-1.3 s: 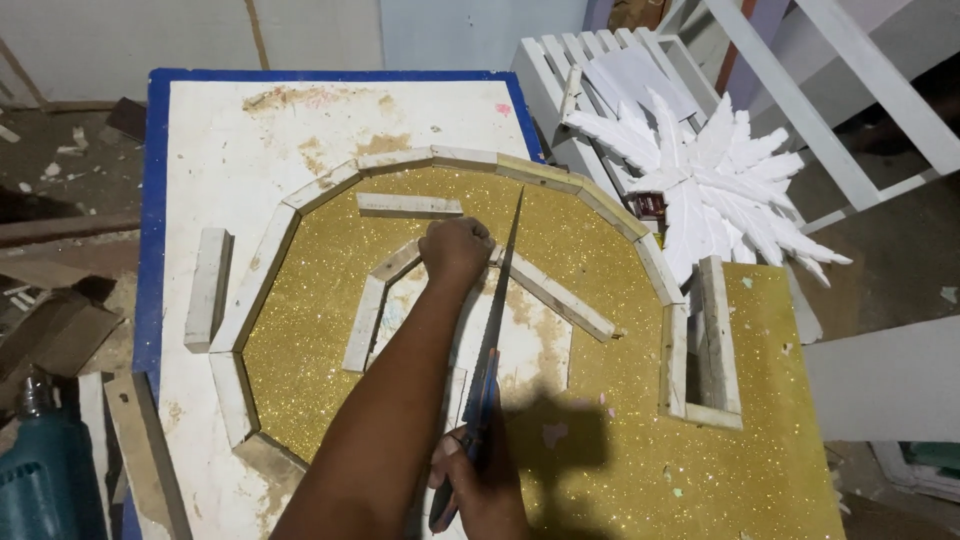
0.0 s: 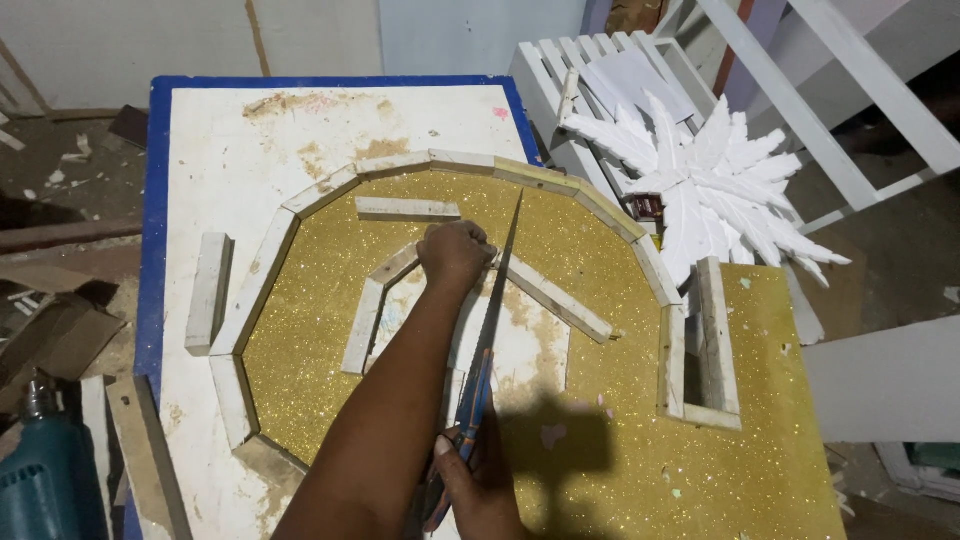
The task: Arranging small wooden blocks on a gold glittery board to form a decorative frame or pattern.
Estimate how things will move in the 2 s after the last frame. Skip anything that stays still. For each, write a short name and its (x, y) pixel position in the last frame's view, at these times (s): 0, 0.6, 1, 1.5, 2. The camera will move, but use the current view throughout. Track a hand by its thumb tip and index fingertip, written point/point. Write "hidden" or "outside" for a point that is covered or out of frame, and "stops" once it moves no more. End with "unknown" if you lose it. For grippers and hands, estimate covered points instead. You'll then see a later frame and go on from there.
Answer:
right hand: (438, 443)/(452, 415) (437, 440)/(474, 380) (432, 449)/(477, 380) (438, 461)/(464, 405) (447, 449)/(459, 413)

